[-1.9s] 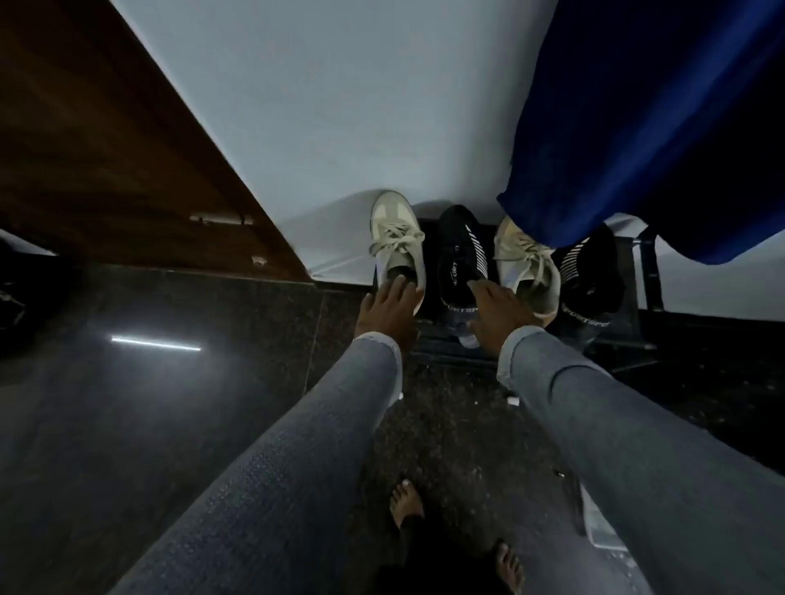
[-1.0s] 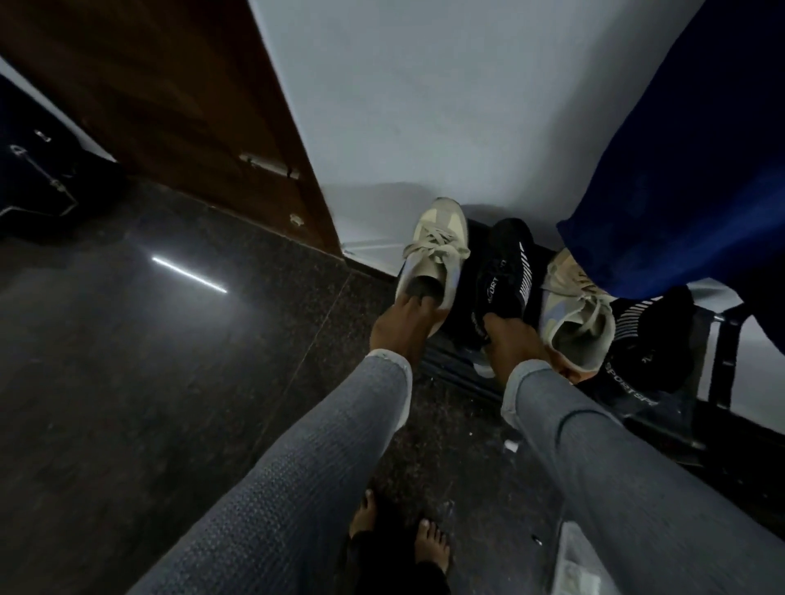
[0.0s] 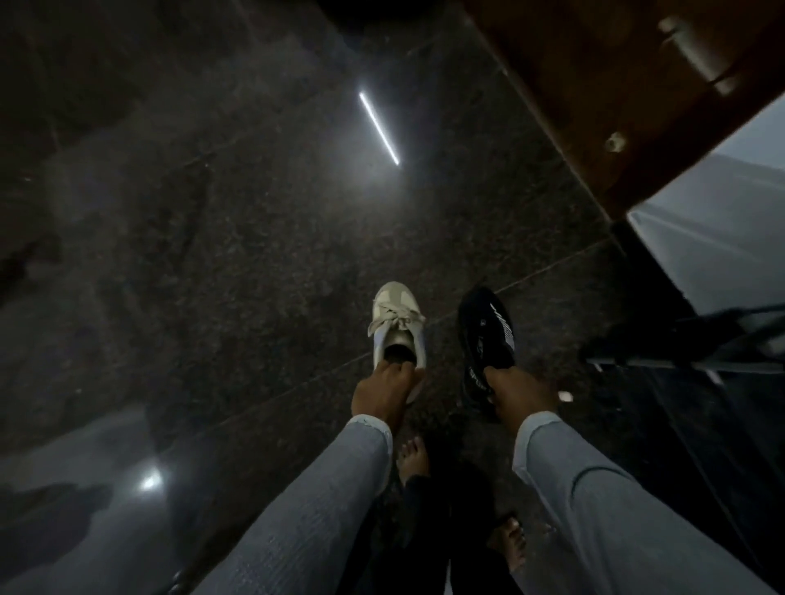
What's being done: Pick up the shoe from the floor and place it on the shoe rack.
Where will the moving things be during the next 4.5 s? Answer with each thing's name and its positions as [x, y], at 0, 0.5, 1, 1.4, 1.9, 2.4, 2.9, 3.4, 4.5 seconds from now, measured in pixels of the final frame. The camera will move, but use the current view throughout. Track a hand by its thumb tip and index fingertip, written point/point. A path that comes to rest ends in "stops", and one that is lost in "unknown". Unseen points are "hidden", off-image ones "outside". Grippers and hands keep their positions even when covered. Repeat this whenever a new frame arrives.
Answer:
cream lace-up sneaker: [397, 335] [353, 325] [360, 327] stops
black sneaker with white stripes: [487, 341] [418, 320] [409, 317] stops
left hand: [405, 391]/[413, 372] [361, 357]/[363, 348] [368, 356]/[368, 348] [377, 348]/[374, 329] [679, 360]/[670, 302] unknown
right hand: [499, 390]/[494, 383] [421, 353]/[418, 345] [413, 344]/[410, 340] [428, 342]/[428, 332] [705, 379]/[713, 341] unknown

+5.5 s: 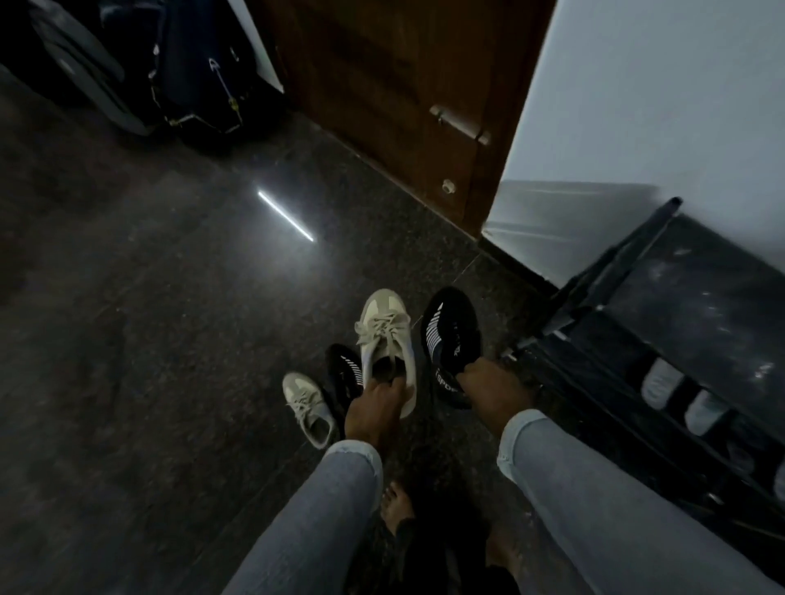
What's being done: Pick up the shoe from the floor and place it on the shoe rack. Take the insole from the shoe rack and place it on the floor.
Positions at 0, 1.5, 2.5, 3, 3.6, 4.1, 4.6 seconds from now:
black sneaker with white stripes: [450, 341] [427, 340] hidden hidden hidden hidden hidden
left hand: [402, 402]/[401, 389] [415, 369]/[414, 353] outside outside outside outside outside
right hand: [473, 383]/[465, 376] [433, 365]/[437, 354] outside unknown

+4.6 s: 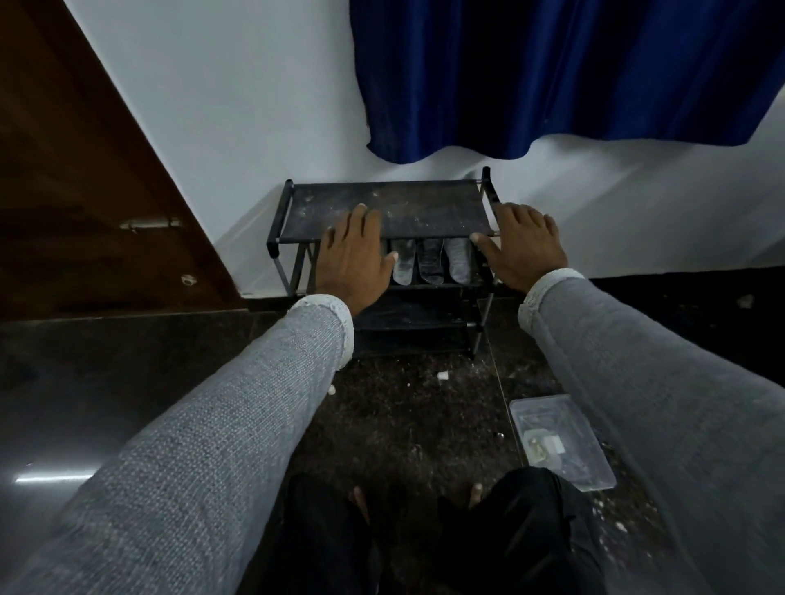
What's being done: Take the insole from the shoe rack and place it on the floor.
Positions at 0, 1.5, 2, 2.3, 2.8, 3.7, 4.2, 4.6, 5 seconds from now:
gray insole with white scribbles: [457, 259] [455, 252] [457, 255] [454, 261] [456, 332] [454, 413] [460, 409] stops
dark insole with white scribbles: [430, 260] [433, 254] [435, 253] [428, 259] [433, 319] [422, 409] stops
left hand: [392, 253]/[373, 212] [430, 271]/[423, 264] [429, 263]/[422, 262] [423, 270]/[422, 266] [428, 344]/[423, 336] [416, 434]/[413, 430] [420, 426]/[420, 427] [423, 436]/[419, 434] [424, 431]/[416, 434]
right hand: [477, 234]/[495, 211] [460, 270]/[474, 262] [468, 262]/[473, 265] [462, 270]/[461, 274] [463, 355]/[463, 360] [466, 437]/[466, 437] [471, 428]/[472, 429] stops

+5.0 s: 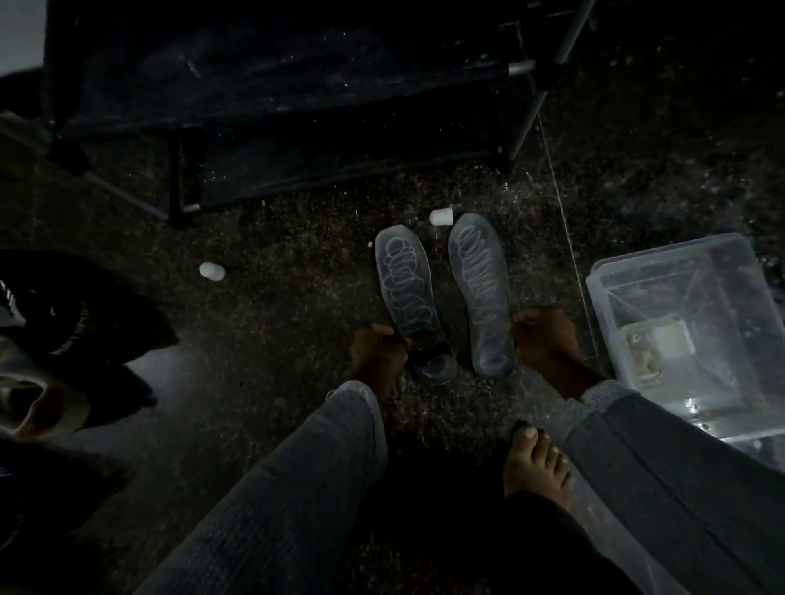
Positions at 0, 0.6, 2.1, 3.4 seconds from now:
left hand: [410, 336]/[396, 337] [387, 334]/[384, 328] outside outside
right hand: [517, 325]/[507, 320] [515, 325]/[500, 323] outside outside

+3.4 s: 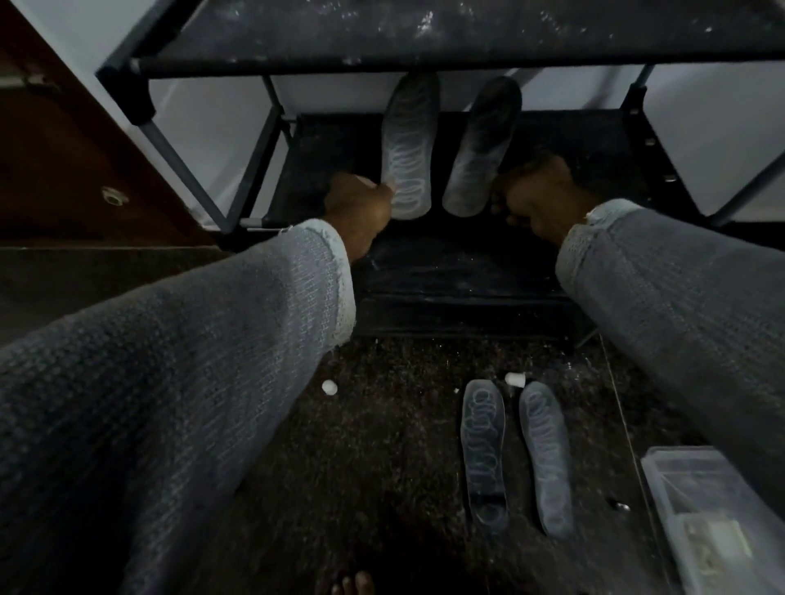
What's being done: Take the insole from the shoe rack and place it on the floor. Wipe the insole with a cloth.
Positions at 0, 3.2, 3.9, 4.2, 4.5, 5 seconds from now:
gray insole with white scribbles: [408, 147] [396, 421] stops
gray insole with dark smudges: [482, 147] [448, 434] stops
left hand: [393, 175]/[379, 190] [399, 438]/[386, 430] [658, 420]/[632, 354] [752, 504]/[740, 414] [761, 541]/[748, 459] [686, 538]/[678, 476]
right hand: [481, 182]/[489, 189] [469, 426]/[473, 444] [695, 418]/[694, 418] [771, 499]/[771, 468] outside [755, 588]/[738, 559]

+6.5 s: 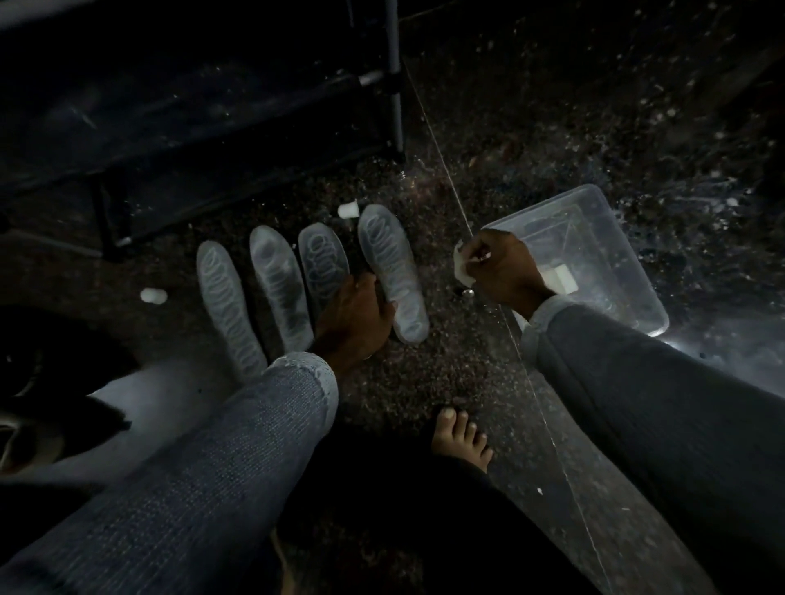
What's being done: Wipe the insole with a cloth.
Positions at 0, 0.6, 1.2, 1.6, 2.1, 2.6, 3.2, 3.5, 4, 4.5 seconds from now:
gray insole with white scribbles: [392, 271] [392, 271] [389, 271] [335, 216] outside outside outside hidden outside outside
small cream cloth: [462, 263] [411, 282] [409, 278] [366, 218] outside outside hidden hidden hidden hidden
left hand: [392, 300]/[373, 274] [384, 299]/[375, 309] [383, 303]/[375, 295] [329, 249]/[322, 252] unknown
right hand: [470, 267]/[465, 258] [413, 284]/[412, 279] [409, 274]/[412, 273] [378, 224]/[371, 212] outside outside outside unknown

